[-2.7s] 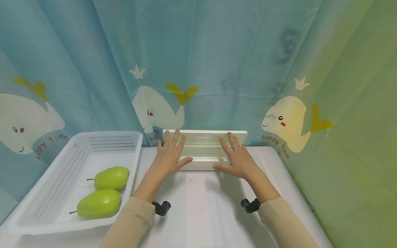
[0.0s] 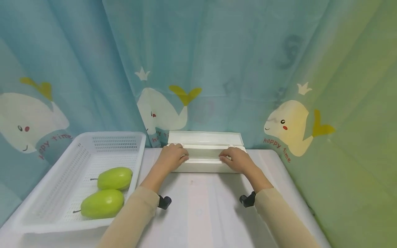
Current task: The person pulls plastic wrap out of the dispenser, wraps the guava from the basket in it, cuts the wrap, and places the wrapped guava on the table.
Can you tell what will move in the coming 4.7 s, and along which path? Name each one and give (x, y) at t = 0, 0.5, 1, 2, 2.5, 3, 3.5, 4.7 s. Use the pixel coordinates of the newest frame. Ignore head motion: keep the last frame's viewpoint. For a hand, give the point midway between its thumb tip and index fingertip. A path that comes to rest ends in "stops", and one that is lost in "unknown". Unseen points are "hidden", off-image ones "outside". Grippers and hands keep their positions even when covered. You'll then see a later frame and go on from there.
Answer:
left hand: (187, 157) (186, 156) (186, 161) (179, 155) (178, 153) (177, 151) (177, 151) (178, 145)
right hand: (219, 158) (219, 155) (222, 158) (233, 157) (234, 156) (236, 157) (238, 156) (239, 149)

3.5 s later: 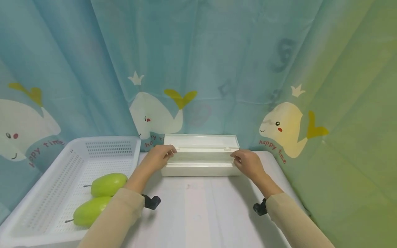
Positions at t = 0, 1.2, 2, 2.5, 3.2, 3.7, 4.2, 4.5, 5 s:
clear plastic wrap sheet: (202, 159) (202, 155) (203, 152) (203, 151) (203, 150) (203, 148) (203, 147) (204, 146) (205, 144)
left hand: (173, 155) (174, 149) (172, 144) (172, 143) (172, 140) (172, 138) (172, 137) (171, 135) (172, 131)
right hand: (234, 158) (235, 151) (238, 146) (238, 144) (239, 142) (240, 139) (240, 139) (241, 138) (243, 136)

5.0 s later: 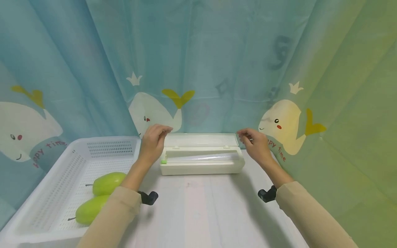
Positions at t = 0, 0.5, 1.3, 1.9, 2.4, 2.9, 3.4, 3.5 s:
clear plastic wrap sheet: (202, 143) (203, 142) (203, 141) (204, 139) (203, 137) stops
left hand: (169, 131) (168, 128) (167, 124) (167, 119) (166, 116) (166, 114) stops
right hand: (240, 134) (242, 131) (242, 128) (244, 125) (245, 122) (248, 120) stops

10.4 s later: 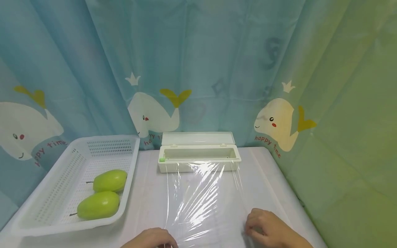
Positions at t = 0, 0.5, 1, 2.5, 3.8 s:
green guava with stem: (99, 206) (99, 206) (99, 206) (99, 206) (88, 198)
left hand: outside outside (170, 228) (91, 202) (82, 194)
right hand: (248, 234) (244, 233) (231, 217) (108, 206) (93, 198)

